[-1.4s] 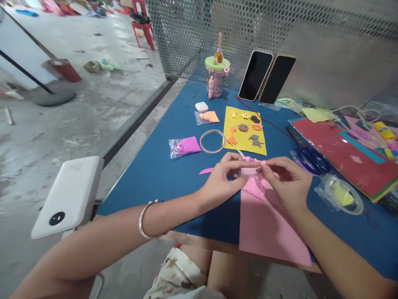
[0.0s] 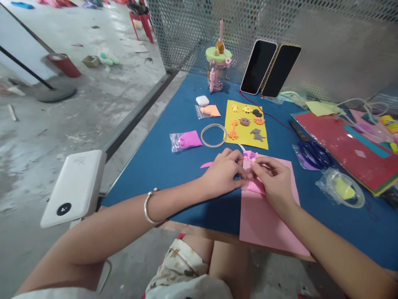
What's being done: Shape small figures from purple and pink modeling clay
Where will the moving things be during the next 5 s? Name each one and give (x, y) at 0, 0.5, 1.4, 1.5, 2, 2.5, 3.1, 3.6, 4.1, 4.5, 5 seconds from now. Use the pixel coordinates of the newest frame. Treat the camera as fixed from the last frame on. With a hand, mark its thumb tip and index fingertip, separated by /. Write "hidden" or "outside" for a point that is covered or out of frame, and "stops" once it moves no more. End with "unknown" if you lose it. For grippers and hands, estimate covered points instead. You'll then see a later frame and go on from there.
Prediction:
small piece of pink clay: (252, 164) (252, 163) (256, 162) (257, 162) (261, 157) (261, 157) (262, 156) (264, 157) (263, 157) (257, 166) (252, 166)
left hand: (247, 183)/(246, 182) (247, 184)/(246, 184) (245, 163)/(245, 163) (246, 159)/(246, 160) (250, 161)/(256, 156) (251, 168)/(260, 157) (250, 170)/(262, 156) (256, 176)/(268, 157) (245, 171)/(262, 159) (250, 158)/(252, 159) (250, 163)/(250, 163)
right hand: (251, 164)/(253, 165) (251, 164)/(254, 164) (255, 162)/(257, 162) (257, 162)/(259, 161) (259, 162)/(262, 159) (259, 161)/(263, 160) (261, 163)/(262, 160) (261, 163)/(264, 159) (260, 163)/(263, 160) (257, 168)/(259, 167) (255, 169)/(256, 169)

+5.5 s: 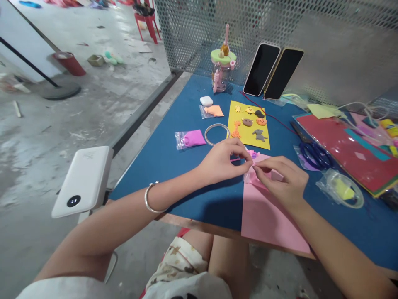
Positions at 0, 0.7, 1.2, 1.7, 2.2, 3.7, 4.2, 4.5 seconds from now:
plastic bag of pink clay: (255, 179) (255, 179) (255, 179) (257, 173) (255, 173) (257, 169) stops
left hand: (252, 164)/(253, 165) (246, 159)/(249, 160) (255, 162)/(255, 163) (248, 163)/(248, 166) (250, 172)/(250, 172) (248, 165)/(249, 167) stops
right hand: (256, 169)/(256, 168) (256, 165)/(257, 164) (255, 166)/(255, 163) (247, 180)/(248, 155) (244, 181)/(248, 159) (248, 175)/(252, 156) stops

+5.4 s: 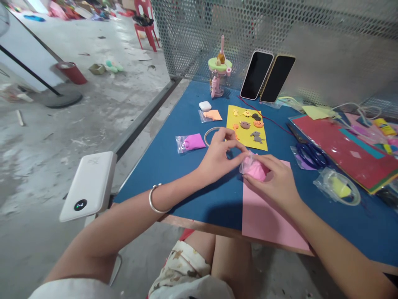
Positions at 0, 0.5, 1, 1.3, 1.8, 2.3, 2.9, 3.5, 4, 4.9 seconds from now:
plastic bag of pink clay: (253, 169) (251, 171) (258, 169) (258, 171) (258, 171) (247, 176) (247, 181) stops
small piece of pink clay: hidden hidden hidden hidden hidden hidden (261, 161) (264, 159) (263, 158) (260, 173)
left hand: (247, 154)/(247, 153) (244, 150)/(248, 144) (245, 165)/(250, 150) (246, 169)/(250, 154) (249, 167)/(247, 156) (254, 159)/(251, 143) (259, 170)/(261, 156) (257, 170)/(263, 161) (255, 169)/(262, 161) (263, 178)/(260, 158)
right hand: (245, 176)/(250, 157) (243, 178)/(246, 161) (246, 175)/(252, 158) (246, 176)/(250, 159) (247, 176)/(251, 159) (240, 182)/(242, 165) (264, 163)/(260, 161) (263, 163)/(262, 160) (262, 163)/(263, 163) (259, 175)/(259, 171)

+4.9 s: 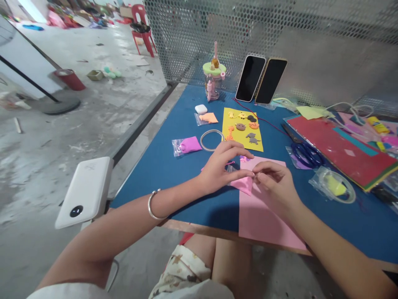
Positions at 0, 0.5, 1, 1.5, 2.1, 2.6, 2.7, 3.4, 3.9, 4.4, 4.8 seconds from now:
small piece of pink clay: (254, 174) (254, 176) (252, 175) (253, 173) (254, 167) (254, 164) (256, 164) (245, 169) stops
left hand: (257, 179)/(254, 160) (256, 180)/(252, 161) (254, 180)/(249, 159) (250, 169)/(247, 156) (252, 170)/(252, 167) (248, 165)/(251, 165) (244, 163)/(248, 164) (235, 177)/(237, 178) (236, 178)/(238, 179) (238, 181)/(239, 181) (239, 178)/(240, 178)
right hand: (254, 176)/(254, 172) (251, 178)/(250, 175) (250, 177)/(252, 176) (253, 172)/(254, 172) (256, 167)/(255, 165) (256, 167)/(257, 165) (256, 166)/(257, 164) (244, 171)/(245, 169) stops

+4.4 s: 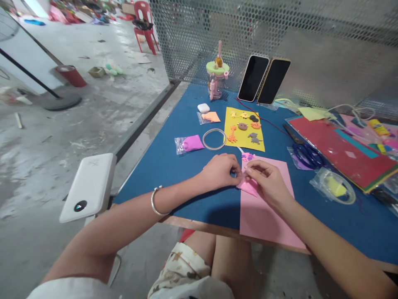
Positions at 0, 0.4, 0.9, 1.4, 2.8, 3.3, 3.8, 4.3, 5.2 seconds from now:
small piece of pink clay: (246, 169) (246, 168) (254, 161) (256, 158) (258, 159) (258, 159) (257, 158) (257, 158) (249, 167)
left hand: (239, 180)/(240, 180) (240, 177)/(242, 177) (249, 164)/(250, 162) (248, 164)/(253, 159) (250, 168)/(256, 160) (249, 167)/(259, 161) (246, 165)/(256, 160) (245, 165)/(256, 160) (235, 175)/(238, 174)
right hand: (246, 170)/(247, 169) (246, 170)/(247, 168) (256, 163)/(256, 162) (257, 163)/(256, 160) (258, 164)/(258, 161) (258, 164)/(258, 160) (258, 162)/(258, 161) (257, 162)/(258, 161) (248, 168)/(249, 167)

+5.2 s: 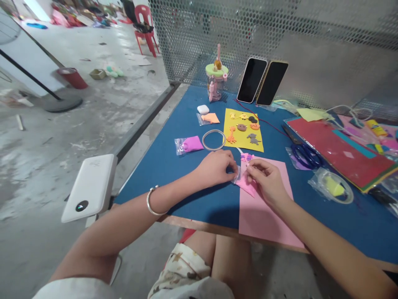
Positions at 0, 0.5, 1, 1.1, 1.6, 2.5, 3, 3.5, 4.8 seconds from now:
small piece of pink clay: (248, 167) (247, 169) (247, 169) (246, 168) (247, 168) (252, 161) (253, 159) (256, 159) (249, 166)
left hand: (234, 175)/(237, 174) (238, 179)/(240, 180) (240, 178)/(240, 179) (239, 177)/(240, 178) (239, 176)/(241, 177) (239, 164)/(250, 160) (241, 167)/(253, 160) (244, 168)/(256, 160) (237, 174)/(240, 173)
right hand: (247, 168)/(248, 167) (246, 169)/(247, 167) (246, 170)/(246, 168) (246, 169)/(246, 168) (246, 169)/(247, 167) (253, 165)/(254, 165) (254, 165)/(255, 164) (256, 163)/(257, 160) (248, 167)/(249, 165)

